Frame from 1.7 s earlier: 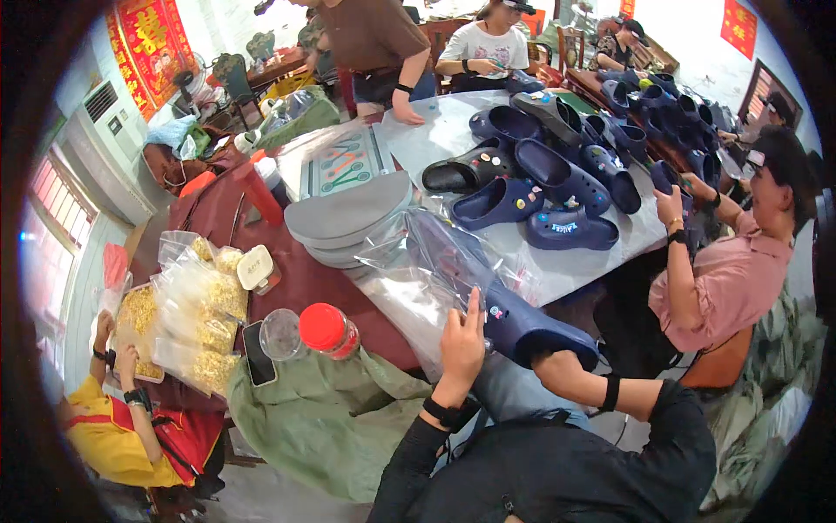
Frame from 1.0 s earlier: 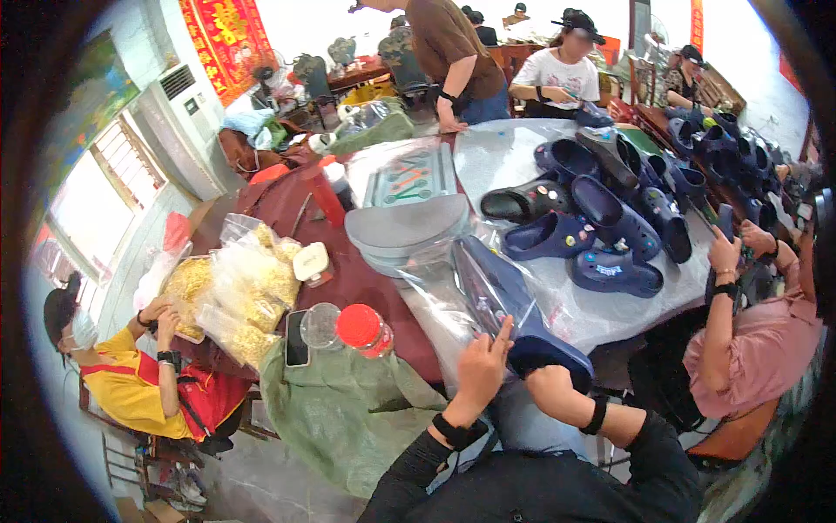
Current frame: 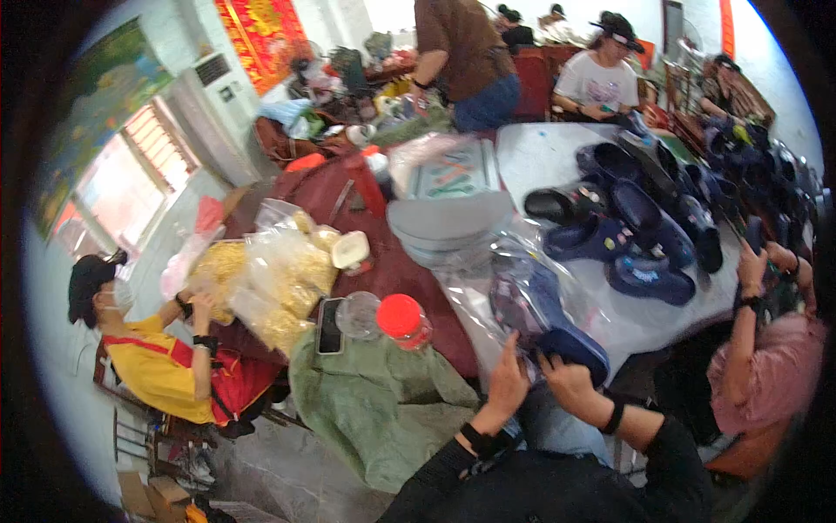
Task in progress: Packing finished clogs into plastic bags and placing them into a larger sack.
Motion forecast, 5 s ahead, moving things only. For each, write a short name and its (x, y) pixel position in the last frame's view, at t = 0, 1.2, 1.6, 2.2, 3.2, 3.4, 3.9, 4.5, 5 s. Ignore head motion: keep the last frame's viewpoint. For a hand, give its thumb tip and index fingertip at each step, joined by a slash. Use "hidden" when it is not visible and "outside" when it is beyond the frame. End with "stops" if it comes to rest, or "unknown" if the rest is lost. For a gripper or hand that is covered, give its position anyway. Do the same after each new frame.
navy clog with charms: (559, 337) (545, 313) (544, 308) (546, 314) (540, 304) (538, 305) (533, 303) (454, 378) (436, 408)
navy clog with charms: (513, 288) (513, 288) (513, 288) (513, 288) (498, 312) (486, 314) (467, 334) (360, 417) (371, 426)
clear plastic bag: (520, 298) (516, 303) (518, 303) (519, 311) (516, 308) (515, 310) (517, 314) (442, 389) (425, 412)
green woven sack: (379, 403) (379, 403) (379, 403) (379, 403) (379, 403) (379, 403) (379, 403) (351, 415) (369, 408)
left hand: (519, 359)/(513, 331) (534, 381)/(550, 361) (538, 379)/(555, 358) (544, 388)/(559, 370) (544, 379)/(553, 359) (536, 378)/(544, 358) (458, 385)/(450, 372) (427, 436)/(420, 438) (407, 484)/(396, 478)
right hand: (552, 374)/(542, 353) (520, 359)/(522, 356) (525, 355)/(522, 345) (521, 374)/(510, 354) (552, 356)/(564, 339) (547, 375)/(569, 341) (563, 335)/(552, 322) (548, 362)/(529, 358) (458, 392)/(449, 387)

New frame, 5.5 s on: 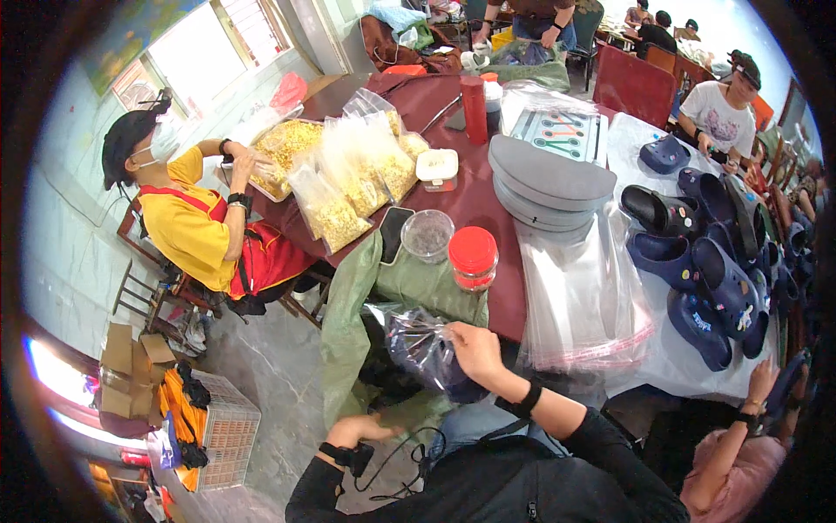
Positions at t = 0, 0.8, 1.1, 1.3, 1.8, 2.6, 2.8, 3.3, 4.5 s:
green woven sack: (389, 327) (408, 338) (409, 340) (416, 333) (431, 328) (426, 321) stops
left hand: (400, 432)/(378, 416) (390, 430)/(395, 427) (401, 425)/(403, 422) (410, 423)/(408, 419) (528, 355)/(531, 346) (556, 318)/(564, 317) (574, 393)/(587, 376) (600, 404)/(601, 385) (553, 343)/(564, 328)
right hand: (454, 332)/(449, 329) (451, 422)/(458, 412) (479, 408)/(478, 405) (483, 407)/(484, 406) (545, 348)/(548, 329) (513, 390)/(509, 384) (570, 320)/(555, 327) (555, 325)/(558, 314) (718, 325)/(736, 348)

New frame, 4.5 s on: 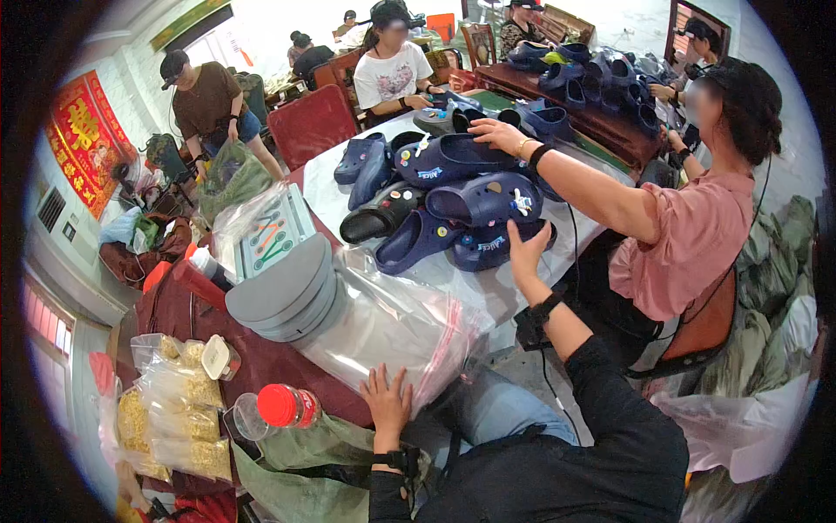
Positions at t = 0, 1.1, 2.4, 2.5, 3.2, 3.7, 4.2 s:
navy clog with white figure charm: (486, 201) (397, 329) (505, 374) (506, 374) (438, 370) (413, 365) (417, 364)
clear plastic bag: (392, 333) (392, 333) (389, 342) (389, 341) (380, 335) (374, 331) (369, 327)
left hand: (408, 388)/(402, 371) (383, 396)/(372, 378) (410, 385)/(403, 368) (407, 383)/(400, 366) (385, 372)/(373, 355) (383, 369)/(368, 348) (384, 372)/(368, 349)
right hand: (505, 226)/(540, 217) (429, 293)/(432, 279) (553, 361)/(517, 350) (552, 362)/(516, 352) (484, 384)/(459, 350) (455, 377)/(440, 342) (461, 377)/(448, 344)

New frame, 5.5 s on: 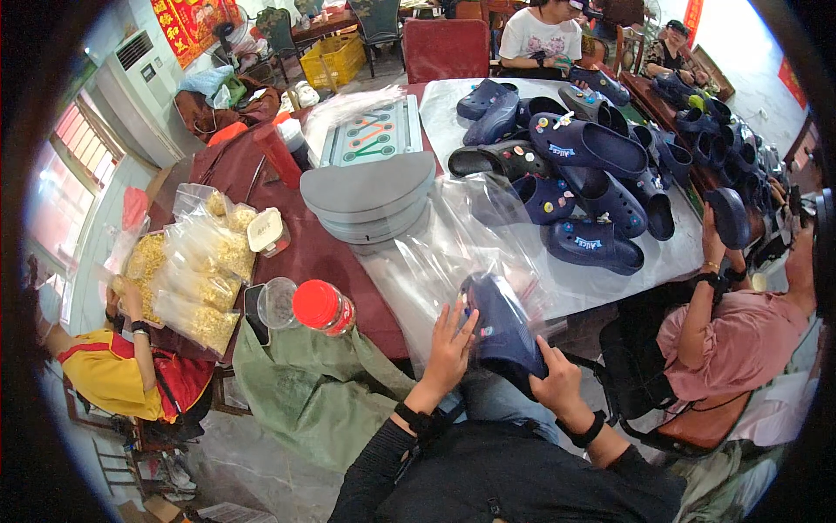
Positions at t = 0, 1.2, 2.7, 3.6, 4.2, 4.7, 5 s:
navy clog with white figure charm: (503, 332) (481, 293) (464, 286) (465, 292) (454, 302) (444, 298) (446, 291)
left hand: (472, 339)/(478, 313) (454, 357)/(433, 313) (445, 342)/(428, 303) (445, 338)/(436, 312) (439, 342)/(437, 323) (430, 343)/(407, 322) (440, 320)/(437, 290)
right hand: (532, 376)/(537, 337) (505, 337)/(516, 314) (482, 321)/(498, 302) (484, 329)/(499, 297) (493, 367)/(478, 314) (486, 359)/(473, 301) (485, 360)/(476, 302)

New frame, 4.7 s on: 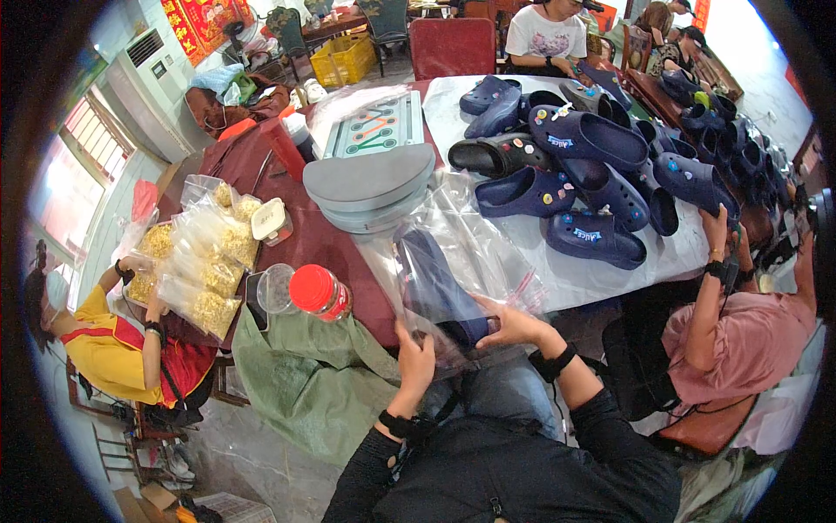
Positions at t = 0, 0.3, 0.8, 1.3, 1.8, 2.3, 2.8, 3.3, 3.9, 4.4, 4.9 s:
navy clog with white figure charm: (439, 288) (440, 281) (439, 279) (456, 265) (453, 257) (423, 266) (419, 261) (439, 260) (424, 261) (426, 265) (429, 255)
navy clog with blue logo: (594, 239) (594, 239) (594, 239) (594, 239) (594, 239) (594, 239) (594, 239) (594, 239) (594, 236) (600, 294) (524, 380)
clear plastic bag: (464, 272) (460, 267) (457, 264) (464, 260) (467, 258) (457, 266) (458, 257) (474, 263) (469, 262) (462, 267) (467, 253)
left hand: (424, 334)/(402, 312) (433, 309)/(430, 278) (446, 317)/(446, 283) (454, 323)/(464, 289) (463, 331)/(477, 299) (443, 322)/(442, 290) (461, 332)/(439, 292) (457, 329)/(453, 292) (453, 326)/(413, 291) (460, 324)/(418, 286) (463, 310)/(430, 272)
right hand: (480, 351)/(469, 291) (480, 352)/(471, 293) (474, 338)/(479, 293) (490, 305)/(506, 289) (482, 304)/(506, 287) (459, 337)/(466, 295) (452, 338)/(450, 294) (514, 267)/(484, 258) (601, 256)/(623, 237) (626, 319)/(618, 303) (554, 377)/(535, 374)

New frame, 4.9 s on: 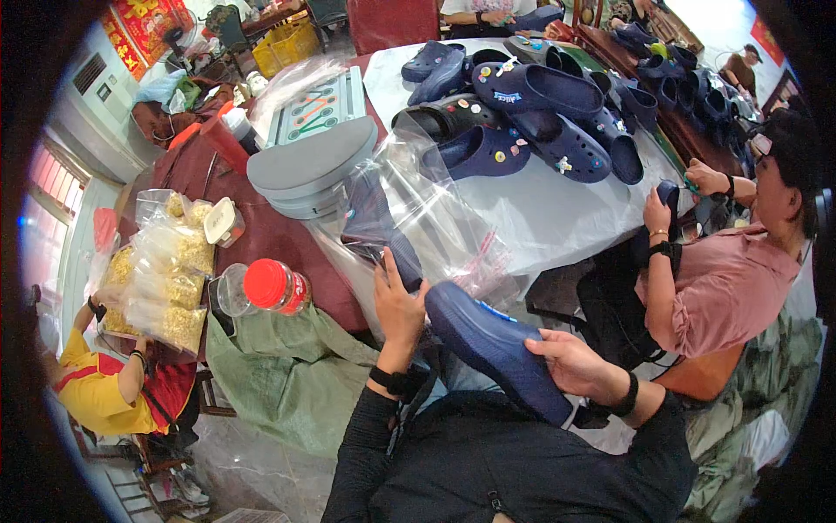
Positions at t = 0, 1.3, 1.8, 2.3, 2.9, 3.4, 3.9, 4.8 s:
navy clog with white figure charm: (379, 229) (358, 230) (352, 223) (352, 223) (352, 223) (352, 223) (354, 237) (360, 216)
navy clog with blue logo: (498, 348) (420, 293) (407, 286) (399, 290) (384, 272) (391, 254) (392, 247) (393, 227)
clear plastic bag: (421, 222) (411, 224) (410, 227) (412, 224) (413, 231) (417, 236) (419, 239) (420, 232)
left hand: (425, 281)/(385, 247) (401, 305)/(362, 280) (429, 356)/(389, 326) (405, 354)/(378, 330) (386, 335)/(363, 318) (395, 303)/(367, 293) (413, 314)/(397, 305) (411, 278)/(389, 274)
right hand: (529, 341)/(509, 340) (439, 286)/(430, 282) (419, 332)/(412, 308) (439, 295)/(446, 291) (426, 318)/(435, 315) (415, 314)/(423, 310) (417, 308)/(426, 307) (433, 317)/(433, 312)

